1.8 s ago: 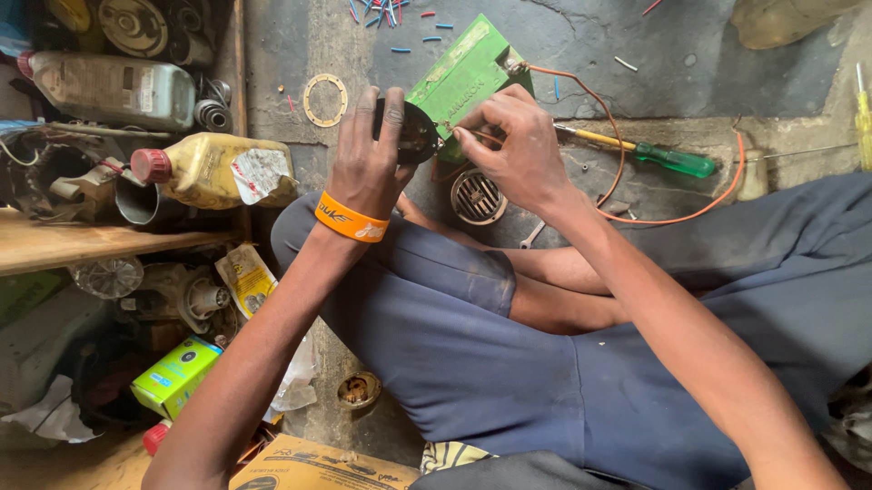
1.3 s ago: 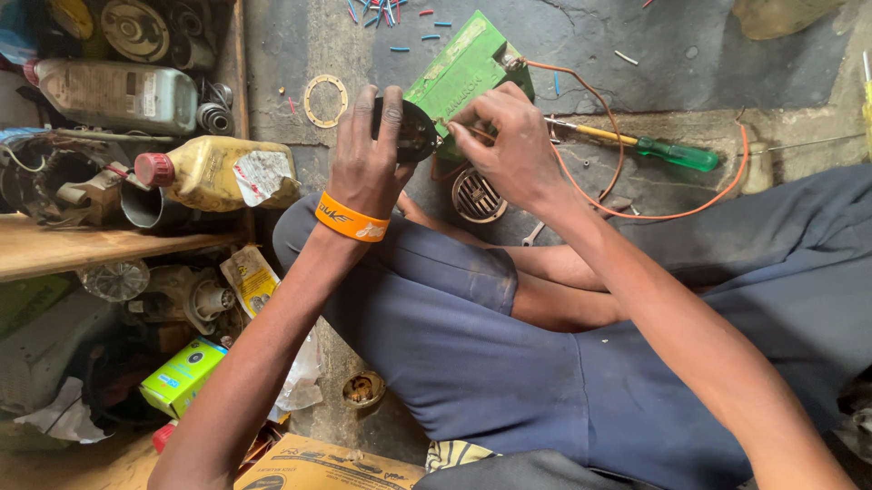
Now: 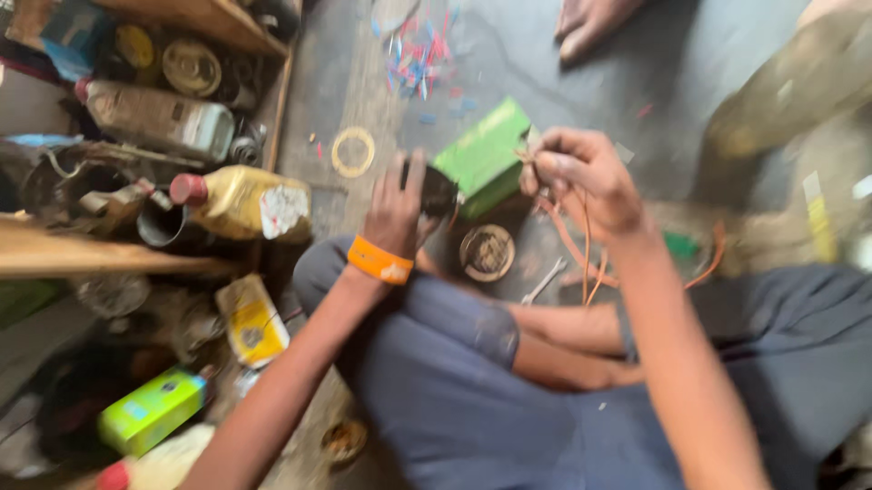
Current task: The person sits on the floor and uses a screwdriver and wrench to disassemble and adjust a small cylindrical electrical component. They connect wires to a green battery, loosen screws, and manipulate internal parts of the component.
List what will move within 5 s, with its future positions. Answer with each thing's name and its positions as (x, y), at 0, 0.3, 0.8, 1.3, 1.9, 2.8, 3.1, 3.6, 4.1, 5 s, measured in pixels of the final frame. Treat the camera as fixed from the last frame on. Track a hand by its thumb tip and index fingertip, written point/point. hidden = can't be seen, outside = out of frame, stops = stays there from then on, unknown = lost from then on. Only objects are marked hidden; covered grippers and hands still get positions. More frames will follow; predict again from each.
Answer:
black round horn component: (433, 192) (376, 153) (264, 169) (312, 166) (696, 437) (700, 460) (606, 387) (625, 375) (630, 353) (603, 358)
long orange wire: (594, 279) (625, 310) (578, 244) (626, 283) stops
left hand: (436, 217)/(416, 148) (413, 168)/(361, 133) (262, 174)/(303, 144) (309, 165)/(302, 137) outside/(700, 433) outside/(705, 459) (638, 424)/(584, 344) (640, 395)/(612, 348) (620, 386)/(627, 353) (631, 378)/(588, 314)
right hand: (551, 161)/(531, 158) (734, 146)/(672, 145) (629, 227)/(632, 195) (596, 337)/(625, 275) (746, 426)/(682, 385) (735, 453)/(712, 459) (672, 453)/(674, 449) (637, 390)/(636, 383) (630, 376)/(640, 385) (619, 398)/(638, 361)

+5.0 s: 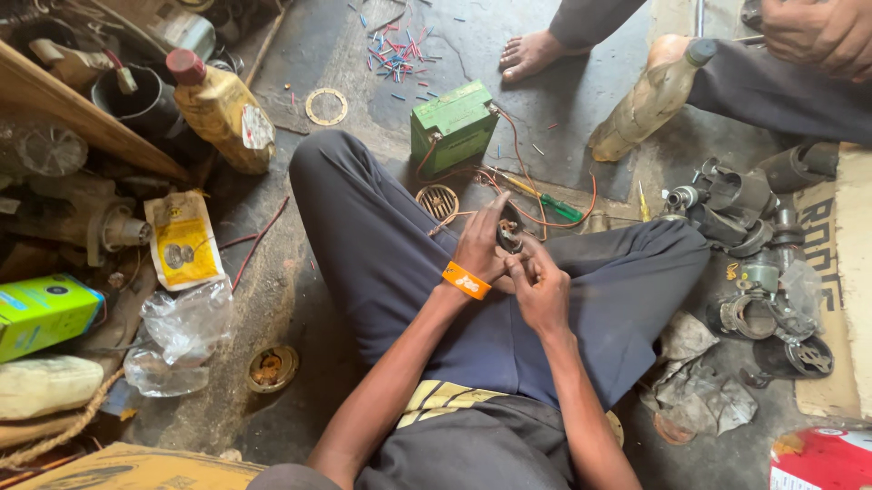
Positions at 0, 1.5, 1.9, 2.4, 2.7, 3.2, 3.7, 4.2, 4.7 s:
black round horn component: (508, 230) (501, 220) (504, 239) (496, 240) (489, 235) (491, 240) (495, 250) (494, 245) (493, 232)
left hand: (522, 251)/(507, 188) (520, 236)/(495, 186) (500, 237)/(501, 199) (487, 240)/(480, 213) (481, 233)/(471, 204) (488, 241)/(485, 212) (488, 249)/(485, 214) (490, 238)/(488, 214) (497, 225)/(493, 204)
right hand: (514, 260)/(529, 232) (534, 240)/(547, 221) (520, 233)/(519, 222) (505, 236)/(504, 234) (530, 239)/(516, 232) (530, 240)/(516, 239) (523, 242)/(512, 246) (526, 242)/(509, 240) (520, 244)/(506, 247)

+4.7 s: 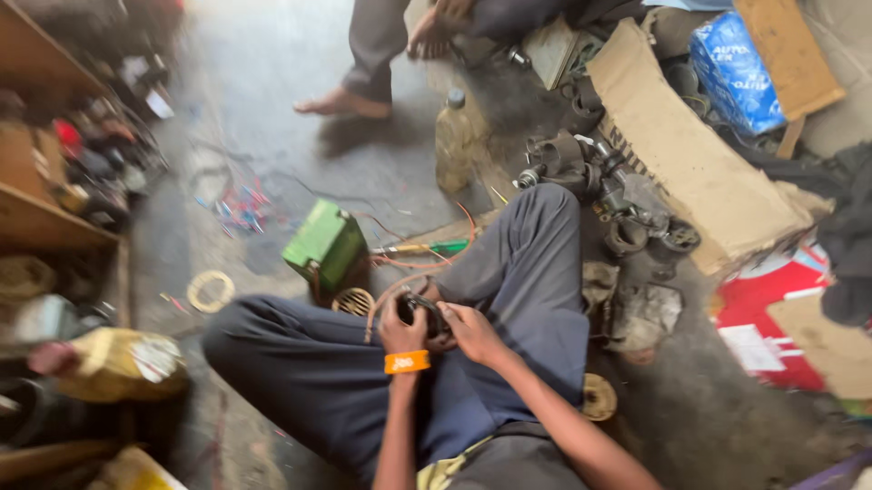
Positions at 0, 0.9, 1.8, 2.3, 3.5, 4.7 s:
black round horn component: (422, 314) (437, 304) (327, 277) (332, 257) (327, 292) (384, 241)
small silver wrench: hidden hidden hidden hidden (388, 343) (423, 279)
left hand: (422, 307)/(408, 293) (439, 311)/(427, 296) (297, 261)/(318, 259) (313, 261)/(321, 245) (300, 286)/(311, 271) (344, 240)/(362, 213)
right hand: (447, 311)/(441, 318) (464, 291)/(446, 308) (424, 290)/(421, 281) (406, 320)/(399, 316) (400, 343)/(396, 338) (433, 280)/(422, 287)

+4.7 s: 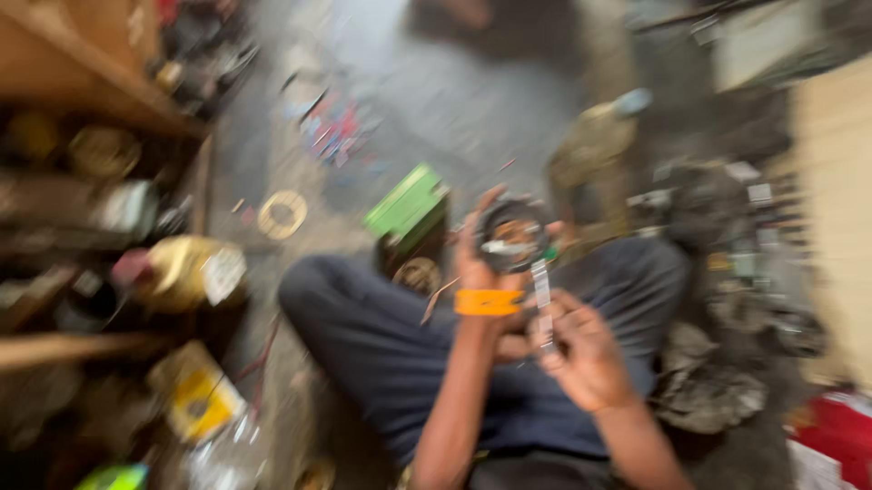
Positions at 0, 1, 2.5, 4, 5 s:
black round horn component: (511, 235) (502, 250) (496, 272) (513, 299) (493, 299)
small silver wrench: (542, 302) (513, 291) (516, 317) (537, 336) (534, 335)
left hand: (467, 216)/(498, 191) (459, 234)/(504, 220) (463, 263)/(502, 248) (490, 269)/(521, 267) (556, 320)/(536, 326)
right hand: (554, 311)/(536, 308) (521, 295)/(504, 296) (515, 321)/(498, 331) (535, 341)/(522, 353) (538, 362)/(536, 359)

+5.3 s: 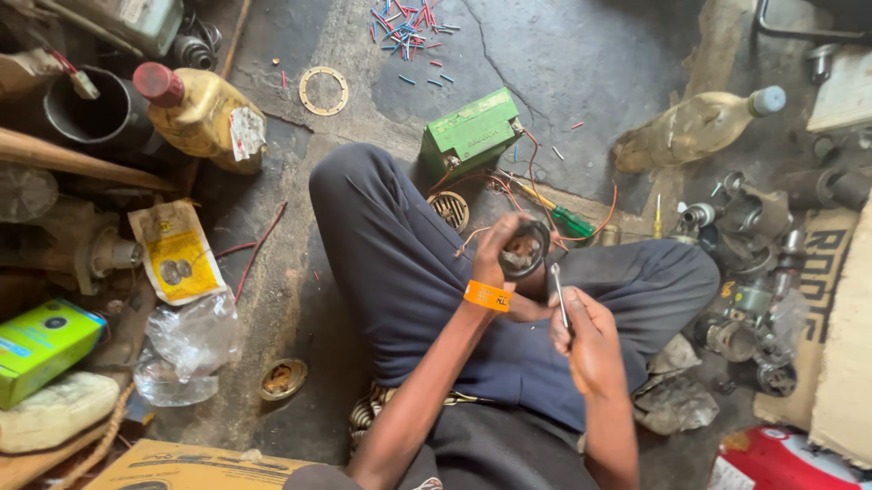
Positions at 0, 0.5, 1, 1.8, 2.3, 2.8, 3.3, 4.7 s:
black round horn component: (522, 250) (527, 246) (531, 258) (535, 254) (544, 260) (524, 261) (546, 264) (542, 279)
small silver wrench: (560, 297) (531, 293) (535, 296) (533, 303) (533, 302) (549, 317) (539, 309) (562, 306)
left hand: (509, 223)/(530, 224) (504, 231)/(525, 219) (518, 241)/(537, 232) (507, 236)/(536, 230) (513, 247)/(539, 240) (503, 228)/(523, 224) (517, 247)/(544, 242) (532, 243)/(562, 245)
right hand: (563, 292)/(547, 304) (542, 289)/(522, 290) (532, 300)/(519, 305) (549, 297)/(526, 297) (551, 294)/(530, 297) (547, 308)/(530, 315) (555, 296)/(535, 299) (560, 299)/(544, 309)

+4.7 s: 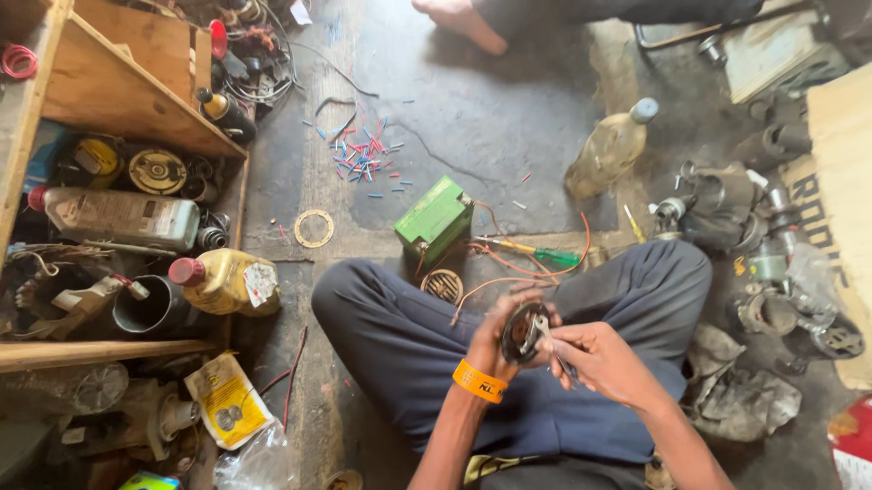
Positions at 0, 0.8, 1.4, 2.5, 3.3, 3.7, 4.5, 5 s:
black round horn component: (526, 332) (544, 310) (537, 296) (525, 315) (522, 299) (534, 299) (536, 325) (526, 379)
small silver wrench: (555, 351) (546, 346) (529, 328) (549, 340) (526, 329) (530, 331) (547, 349) (556, 382)
left hand: (504, 303)/(534, 296) (521, 295)/(543, 279) (513, 288)/(540, 271) (514, 283)/(540, 287) (502, 281)/(529, 276) (517, 290)/(539, 280) (531, 303)/(549, 306) (538, 336)/(551, 356)
right hand: (549, 346)/(540, 360) (551, 335)/(533, 344) (535, 317)/(522, 326) (545, 333)/(533, 342) (532, 319)/(516, 327) (538, 317)/(524, 329) (547, 341)/(541, 354) (550, 376)/(555, 390)

